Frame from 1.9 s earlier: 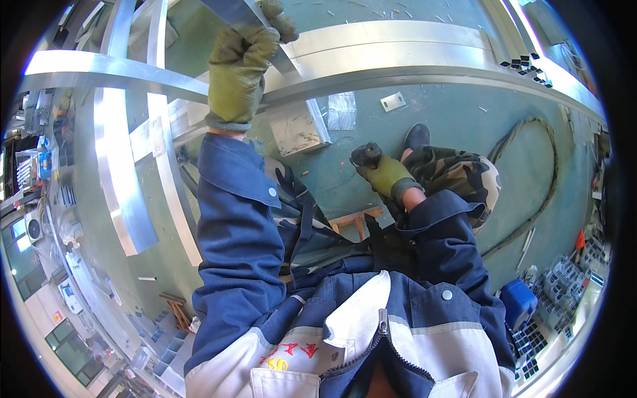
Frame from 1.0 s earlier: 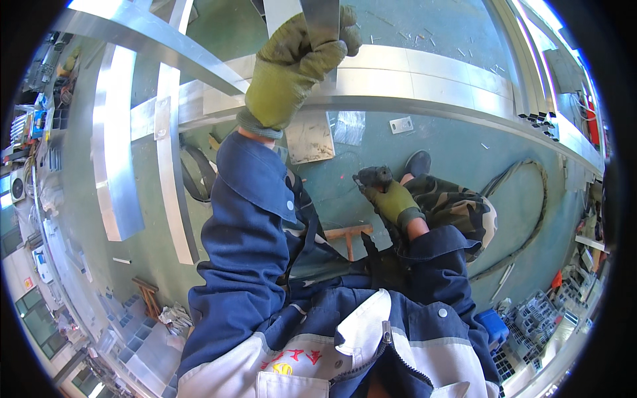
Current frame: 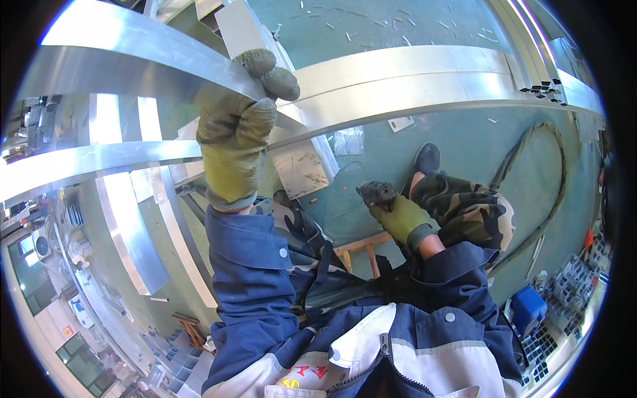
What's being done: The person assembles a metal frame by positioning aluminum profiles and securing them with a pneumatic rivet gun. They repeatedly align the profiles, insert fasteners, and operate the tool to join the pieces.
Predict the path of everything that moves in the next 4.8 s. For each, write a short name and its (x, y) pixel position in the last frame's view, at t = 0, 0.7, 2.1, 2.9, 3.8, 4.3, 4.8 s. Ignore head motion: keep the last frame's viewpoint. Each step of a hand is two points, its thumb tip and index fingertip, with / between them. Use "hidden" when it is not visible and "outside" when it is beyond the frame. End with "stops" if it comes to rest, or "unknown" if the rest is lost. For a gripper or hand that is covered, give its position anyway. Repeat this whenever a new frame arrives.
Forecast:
handheld welding gun: (379, 196) (384, 195) (444, 169) (419, 157) (415, 163) (413, 167) (416, 174)
square aluminum tube: (169, 65) (245, 51) (155, 24) (169, 27) (173, 22) (185, 26) (185, 29)
left hand: (273, 102)/(264, 64) (286, 104)/(277, 69) (276, 94)/(267, 64) (277, 94)/(269, 73) (279, 97)/(271, 84) (279, 95)/(275, 75) (278, 93)/(273, 70)
right hand: (375, 210)/(383, 199) (380, 206)/(382, 203) (455, 181)/(424, 172) (421, 163)/(395, 164) (401, 174)/(382, 153) (405, 179)/(385, 156) (407, 186)/(387, 172)

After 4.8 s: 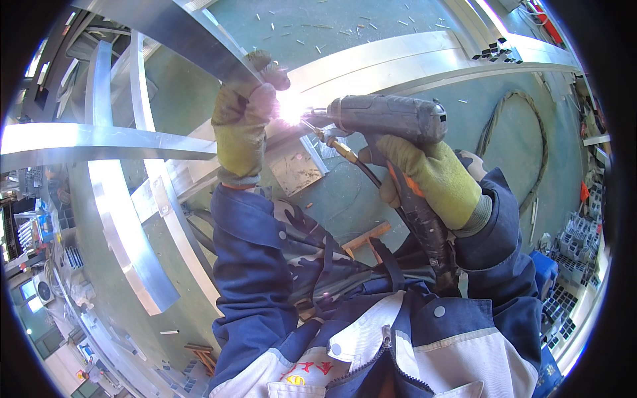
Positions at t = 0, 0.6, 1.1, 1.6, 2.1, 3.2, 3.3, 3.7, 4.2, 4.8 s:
handheld welding gun: (390, 131) (398, 143) (414, 154) (361, 190) (275, 207) (263, 202) (263, 201) (258, 202) stops
square aluminum tube: (194, 42) (210, 41) (232, 43) (192, 56) (168, 45) (157, 29) (156, 28) (173, 17) (154, 27) (159, 32)
left hand: (270, 88)/(264, 72) (274, 89)/(265, 67) (275, 86)/(268, 54) (254, 13)/outside (271, 25)/(276, 10) (269, 30)/(268, 22) (273, 29)/(269, 22) (273, 34)/outside (268, 30)/(265, 25) (268, 30)/(270, 22)
right hand: (384, 138)/(368, 140) (392, 160)/(378, 156) (426, 173)/(403, 157) (364, 229)/(349, 184) (302, 239)/(287, 169) (288, 236)/(281, 173) (287, 236)/(280, 173) (282, 236)/(277, 173) (280, 231)/(276, 172) (281, 226)/(275, 172)

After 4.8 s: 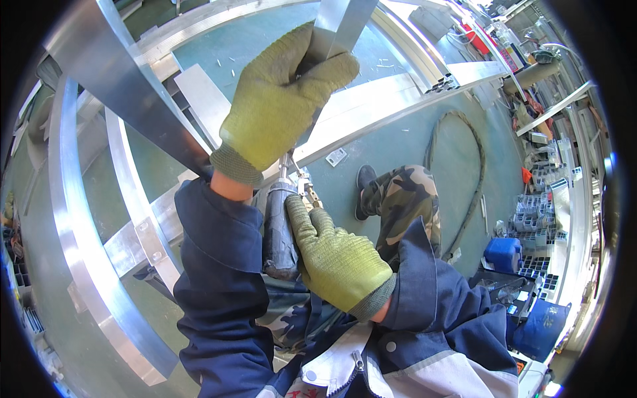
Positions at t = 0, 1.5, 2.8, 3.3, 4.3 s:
handheld welding gun: (281, 229) (292, 237) (334, 224) (352, 207) (395, 226)
square aluminum tube: (335, 38) (332, 42) (394, 14) stops
square aluminum tube: hidden hidden hidden (417, 25) (456, 58)
left hand: (356, 70)/(343, 63) (344, 57)/(342, 44) (388, 109)/(380, 95) (418, 63)/(435, 60) (439, 110)/(462, 102)
right hand: (310, 249)/(300, 198) (318, 268)/(312, 205) (335, 234)/(334, 223) (350, 222)/(348, 207) (460, 127)/(462, 115)

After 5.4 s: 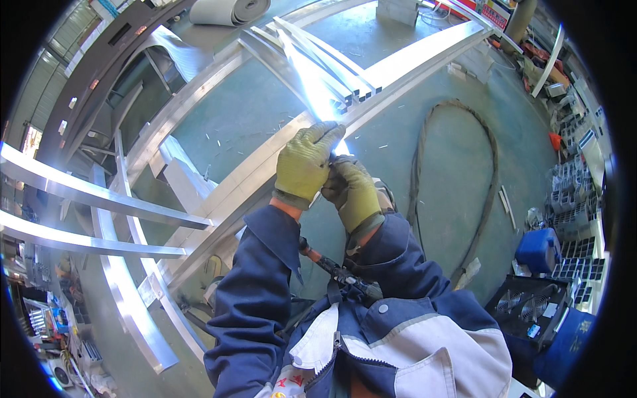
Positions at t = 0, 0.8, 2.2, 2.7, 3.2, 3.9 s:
square aluminum tube: (313, 85) (310, 94) (296, 116) (295, 117) (268, 128) (215, 150)
left hand: (323, 151)/(343, 130) (317, 156)/(335, 136) (297, 203)/(311, 183) (289, 238)/(293, 215) (262, 203)/(240, 176) (202, 160)/(197, 141)
right hand: (336, 160)/(334, 161) (338, 161)/(336, 154) (316, 137)/(301, 142) (283, 154)/(278, 140) (267, 193)/(256, 176) (244, 191)/(235, 180)

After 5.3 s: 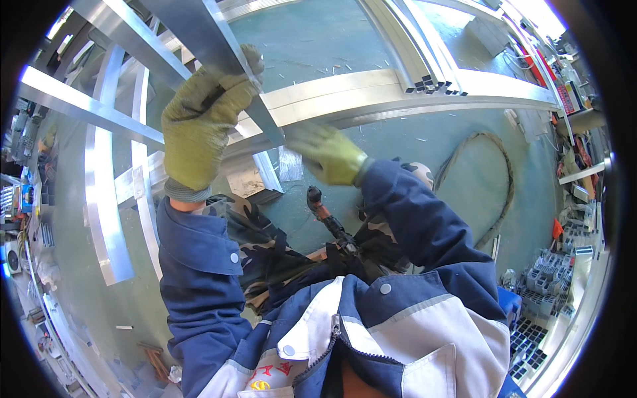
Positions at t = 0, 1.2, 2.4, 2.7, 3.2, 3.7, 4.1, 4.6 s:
square aluminum tube: (214, 45) (237, 74) (296, 80) (290, 89) (275, 78) (279, 94) (289, 104) (289, 106)
left hand: (249, 93)/(246, 65) (248, 157)/(241, 134) (294, 37)/(294, 23) (292, 41)/(292, 25) (253, 39)/(243, 25) (289, 41)/(275, 27) (305, 39)/(286, 29) (306, 40)/(288, 30)
right hand: (311, 158)/(289, 143) (307, 158)/(302, 132) (310, 99)/(302, 85) (301, 101)/(292, 87) (300, 91)/(291, 77) (286, 109)/(283, 98) (291, 103)/(281, 94) (295, 103)/(286, 95)

